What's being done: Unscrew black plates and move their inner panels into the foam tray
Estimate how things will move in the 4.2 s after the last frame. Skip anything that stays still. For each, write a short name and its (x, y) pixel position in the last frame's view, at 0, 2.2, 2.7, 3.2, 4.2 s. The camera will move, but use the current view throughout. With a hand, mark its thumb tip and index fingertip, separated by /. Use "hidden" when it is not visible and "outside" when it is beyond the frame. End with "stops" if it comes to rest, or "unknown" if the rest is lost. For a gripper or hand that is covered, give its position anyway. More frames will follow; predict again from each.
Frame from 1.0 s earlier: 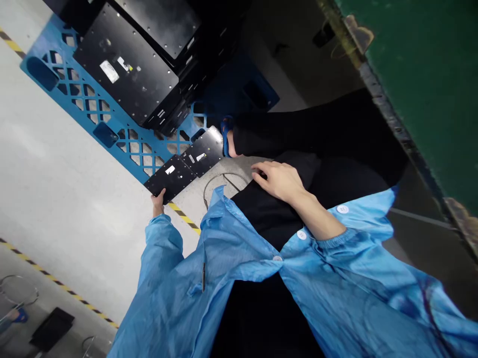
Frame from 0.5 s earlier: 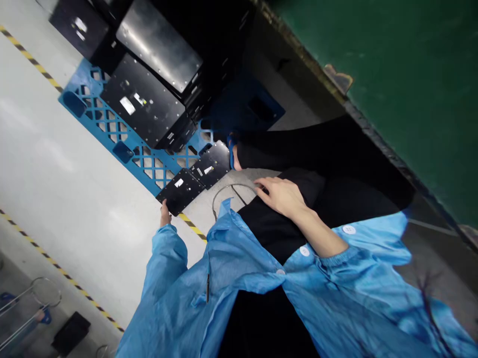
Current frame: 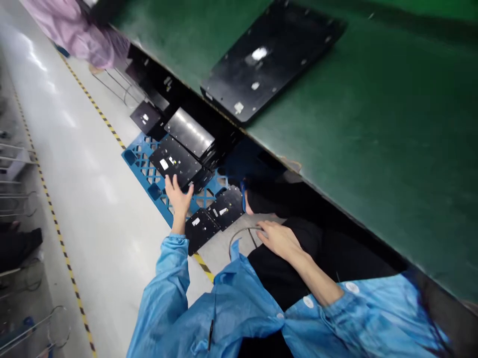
black screwed plate with white sticker: (270, 60) hidden (295, 116) (291, 113) (476, 232)

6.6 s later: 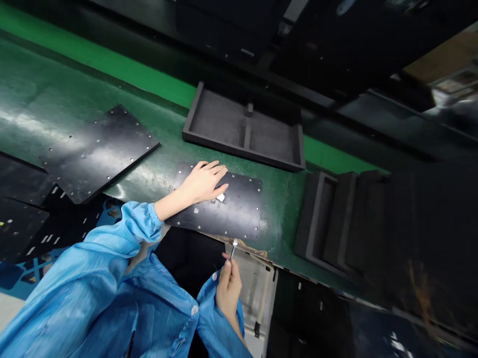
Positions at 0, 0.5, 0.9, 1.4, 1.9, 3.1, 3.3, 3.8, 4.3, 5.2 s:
black screwed plate with white sticker: (220, 203) (219, 203) (218, 203) (217, 202) (215, 201) (223, 190) (221, 188) (217, 196) (214, 204) (217, 205)
thin metal hand tool: hidden hidden (230, 252) (234, 250) (234, 249) (202, 224) (204, 246) (255, 357) outside (257, 61)
glossy black inner panel: hidden hidden hidden hidden hidden (213, 199) (209, 198) (238, 231) (364, 247) (231, 101)
left hand: (226, 185)/(227, 172) (225, 185)/(227, 171) (224, 184)/(227, 170) (228, 189)/(228, 170) (216, 229)/(233, 218) (247, 185)/(255, 182) (246, 186)/(254, 183) (238, 201)/(251, 195) (219, 237)/(230, 224) (218, 240)/(226, 214)

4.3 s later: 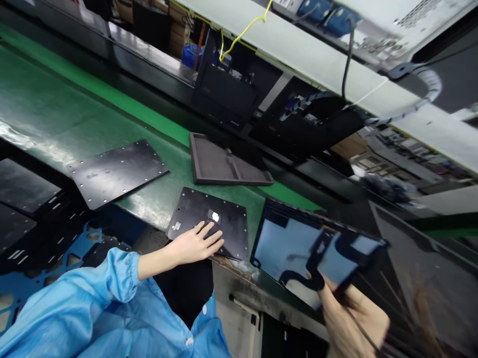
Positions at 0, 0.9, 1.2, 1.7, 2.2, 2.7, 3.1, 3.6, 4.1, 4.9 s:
plain black screwed plate: (119, 173) (119, 173) (119, 173) (119, 173) (119, 173) (124, 177) (117, 180) (120, 195) (225, 225) (213, 218)
black foam tray: (228, 162) (228, 162) (228, 162) (234, 166) (239, 175) (235, 173) stops
thin metal hand tool: (366, 333) (243, 136) (234, 129) (240, 182) (226, 192) (243, 208) (252, 233) (261, 251) (268, 275) (230, 274)
glossy black inner panel: (314, 254) (227, 151) (217, 160) stops
left hand: (213, 254)/(222, 243) (211, 257)/(219, 233) (212, 257)/(219, 233) (213, 256)/(220, 232) (211, 257)/(220, 234) (153, 187)/(138, 164) (120, 213)/(127, 183) (75, 224)/(106, 206) (195, 238)/(215, 235) (230, 202)/(218, 190)
right hand: (305, 264)/(311, 264) (233, 142)/(235, 145) (231, 136)/(230, 143) (239, 188)/(241, 187) (228, 187)/(227, 188) (247, 200)/(248, 193) (251, 234)/(248, 229) (262, 251)/(256, 249) (276, 273)/(268, 270) (228, 283)/(217, 297)

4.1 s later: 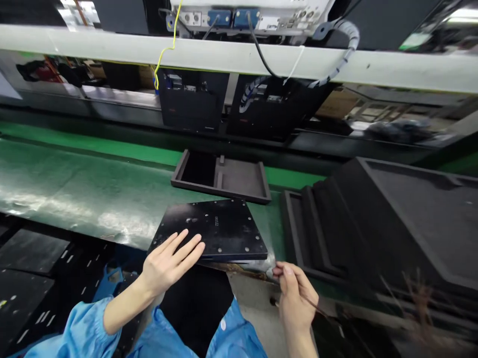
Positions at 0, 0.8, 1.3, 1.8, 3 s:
thin metal hand tool: (278, 271) (240, 281) (238, 288) (241, 284) (239, 264)
left hand: (185, 253)/(203, 245) (221, 206)/(207, 197) (224, 214)/(215, 205) (224, 214)/(216, 205) unknown
right hand: (284, 265)/(278, 265) (238, 291)/(233, 309) (239, 296)/(230, 305) (240, 293)/(236, 308) (233, 272)/(237, 268)

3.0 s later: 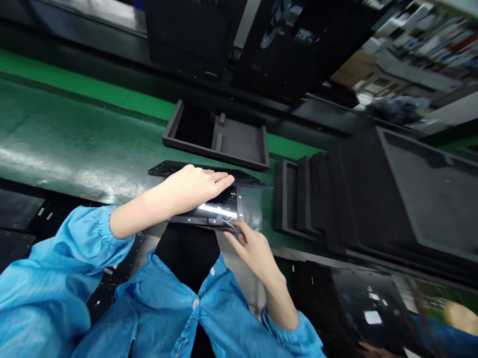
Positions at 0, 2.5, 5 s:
plain black screwed plate: hidden (205, 198) (161, 276)
thin metal hand tool: (232, 226) (233, 110) hidden
glossy black inner panel: (209, 207) (205, 123) (185, 137)
right hand: (226, 232)/(229, 228) (216, 111)/(217, 114) (174, 254)/(176, 247)

